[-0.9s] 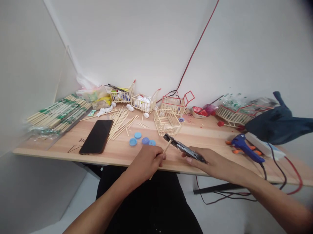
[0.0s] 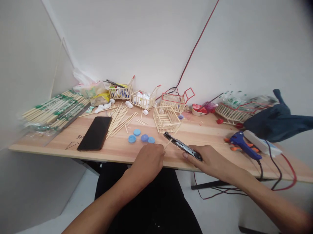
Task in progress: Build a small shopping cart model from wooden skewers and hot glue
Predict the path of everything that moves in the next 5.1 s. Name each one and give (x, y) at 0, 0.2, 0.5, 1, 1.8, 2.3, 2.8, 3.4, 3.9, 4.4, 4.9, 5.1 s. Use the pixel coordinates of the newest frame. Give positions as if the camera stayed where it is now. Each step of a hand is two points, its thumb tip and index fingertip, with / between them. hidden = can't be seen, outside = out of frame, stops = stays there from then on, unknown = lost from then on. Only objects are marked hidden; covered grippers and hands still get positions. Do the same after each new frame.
black cutting pliers: (184, 148) (185, 147) (189, 149) (189, 150) (189, 150) (188, 150) (199, 147) (203, 136) (204, 139) stops
wooden skewer: (163, 151) (165, 149) (170, 151) (170, 153) (166, 157) (165, 158) (163, 157) (161, 149) (162, 149) (161, 148) (156, 145) (159, 147)
wooden skewer: hidden hidden hidden hidden (167, 158) (166, 159) (164, 158) (162, 150) (163, 149) (162, 148) (158, 146) (161, 147)
left hand: (162, 151)/(160, 160) (164, 151)/(162, 158) (169, 153)/(167, 158) (168, 153)/(168, 158) (168, 153)/(168, 157) (168, 153)/(167, 159) (171, 154)/(167, 160) (167, 144)/(164, 148) (167, 144)/(164, 150) (164, 144)/(161, 147) (160, 138)/(154, 143) (164, 143)/(156, 145)
right hand: (183, 154)/(186, 158) (184, 153)/(187, 158) (187, 155)/(190, 161) (187, 156)/(192, 164) (186, 156)/(187, 161) (185, 156)/(189, 162) (196, 151)/(204, 161) (200, 140)/(211, 139) (180, 149)/(180, 148) (172, 150)/(170, 144) (185, 143)/(176, 154) (163, 154)/(163, 153)

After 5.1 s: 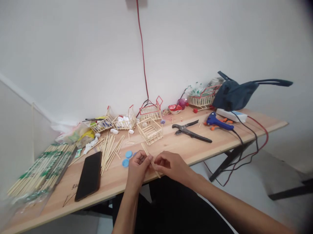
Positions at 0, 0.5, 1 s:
wooden skewer: (150, 161) (148, 156) (142, 158)
wooden skewer: (152, 160) (161, 153) (156, 155)
left hand: (152, 155)/(147, 160) (148, 150)/(146, 157) (140, 150)/(140, 155)
right hand: (156, 166)/(156, 164) (161, 155)/(163, 159) (164, 153)/(166, 162)

